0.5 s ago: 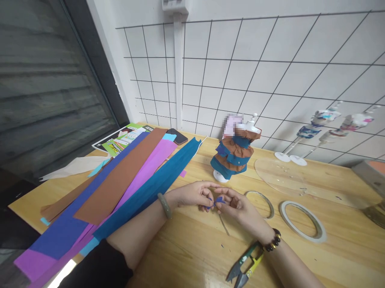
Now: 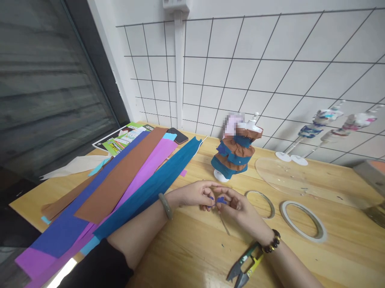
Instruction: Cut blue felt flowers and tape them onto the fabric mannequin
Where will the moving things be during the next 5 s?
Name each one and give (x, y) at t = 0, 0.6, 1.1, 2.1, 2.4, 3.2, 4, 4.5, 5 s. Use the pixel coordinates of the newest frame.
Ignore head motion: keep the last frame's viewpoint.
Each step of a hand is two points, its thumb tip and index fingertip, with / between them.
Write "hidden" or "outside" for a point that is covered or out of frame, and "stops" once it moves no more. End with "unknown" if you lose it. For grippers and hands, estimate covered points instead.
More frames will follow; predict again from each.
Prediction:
small blue felt flower: (211, 206) (210, 193) (210, 192) (210, 193) (210, 193) (212, 192) (207, 183) (210, 198) (210, 198)
left hand: (217, 207)/(226, 188) (219, 201)/(226, 183) (219, 199)/(225, 182) (219, 199)/(226, 180) (219, 198)/(226, 177) (221, 199)/(222, 173) (213, 184)/(211, 167) (211, 193)/(211, 179) (220, 196)/(223, 185)
right hand: (216, 202)/(212, 192) (218, 198)/(218, 186) (218, 196)/(218, 183) (218, 197)/(218, 184) (218, 196)/(218, 184) (220, 198)/(220, 185) (216, 199)/(213, 197) (215, 199)/(217, 193) (215, 198)/(218, 187)

